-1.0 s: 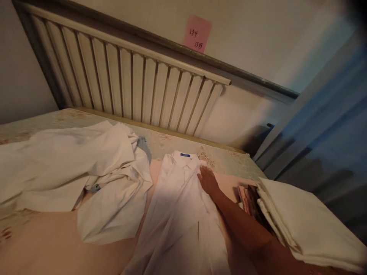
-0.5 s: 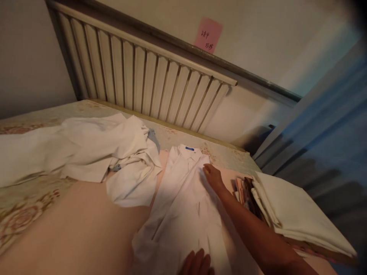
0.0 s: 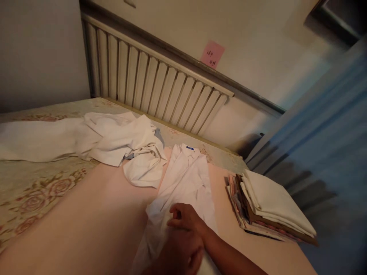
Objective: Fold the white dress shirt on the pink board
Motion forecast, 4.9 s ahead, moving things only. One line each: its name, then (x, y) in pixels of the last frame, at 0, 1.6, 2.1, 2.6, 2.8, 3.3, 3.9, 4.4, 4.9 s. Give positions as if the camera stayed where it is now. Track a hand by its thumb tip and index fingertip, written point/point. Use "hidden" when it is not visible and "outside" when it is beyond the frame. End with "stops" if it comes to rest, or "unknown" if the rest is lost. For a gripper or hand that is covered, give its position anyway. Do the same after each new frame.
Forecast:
white dress shirt with blue collar label: (183, 205) (178, 215) (181, 214) (184, 216) stops
left hand: (201, 250)/(199, 254) (157, 207)/(162, 199) (168, 209)/(168, 201) (170, 216)/(168, 200) (174, 211)/(173, 204) (165, 206)/(168, 205) (166, 202)/(166, 204) (162, 202)/(162, 204) (178, 212)/(183, 201)
right hand: (171, 223)/(170, 216) (172, 216)/(174, 214) (197, 224)/(199, 227) (187, 244)/(190, 246) (183, 255)/(185, 255) (187, 257)/(191, 257) (187, 265)/(189, 261) (187, 264)/(185, 253) (191, 212)/(186, 202)

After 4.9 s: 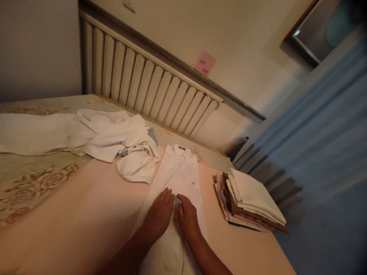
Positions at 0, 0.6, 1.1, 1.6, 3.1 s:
white dress shirt with blue collar label: (174, 210) (174, 206) (174, 201) (174, 200) (172, 193)
left hand: (169, 205)/(174, 196) (168, 212)/(170, 196) (167, 212)/(170, 197) (167, 212)/(170, 197) (164, 206)/(164, 197)
right hand: (181, 204)/(177, 195) (169, 184)/(172, 175) (171, 175)/(175, 169) (173, 171)/(179, 166) (171, 152)/(171, 152)

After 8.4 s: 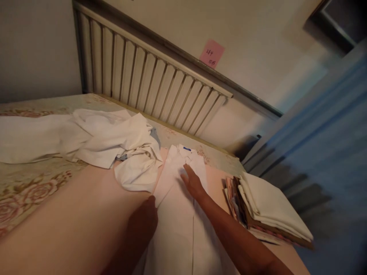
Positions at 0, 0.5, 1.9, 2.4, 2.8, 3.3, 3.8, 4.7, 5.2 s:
white dress shirt with blue collar label: (179, 212) (177, 221) (178, 222) (177, 240) (183, 249) (183, 246) (193, 262) outside outside
left hand: (152, 209)/(153, 202) (153, 208)/(154, 206) (152, 217)/(149, 211) (141, 256)/(139, 234) outside/(119, 272) outside outside outside outside
right hand: (182, 175)/(184, 166) (195, 240)/(194, 219) (196, 238)/(197, 219) (196, 240)/(197, 222) outside/(205, 246) outside outside outside outside

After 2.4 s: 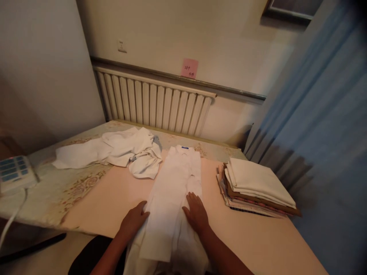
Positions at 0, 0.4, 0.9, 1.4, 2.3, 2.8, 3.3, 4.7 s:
white dress shirt with blue collar label: (171, 206) (173, 210) (176, 210) (176, 213) (180, 225) (180, 223) (182, 193) (180, 193)
left hand: (146, 212)/(146, 203) (134, 228)/(135, 220) (133, 242)/(129, 236) (140, 244)/(137, 243) outside/(134, 251) (140, 273)/(144, 267) (160, 185)/(162, 188) (140, 225)/(143, 224)
right hand: (185, 207)/(186, 196) (191, 227)/(191, 210) (217, 265)/(213, 260) outside/(198, 268) outside outside/(228, 274) (211, 193)/(209, 194) (189, 213)/(188, 202)

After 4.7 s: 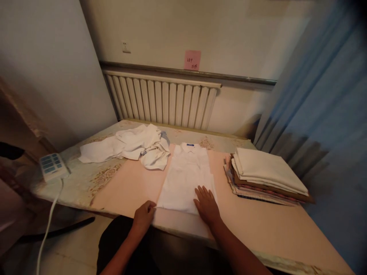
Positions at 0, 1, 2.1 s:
left hand: (153, 208)/(156, 208) (155, 205)/(157, 208) (184, 194)/(183, 183)

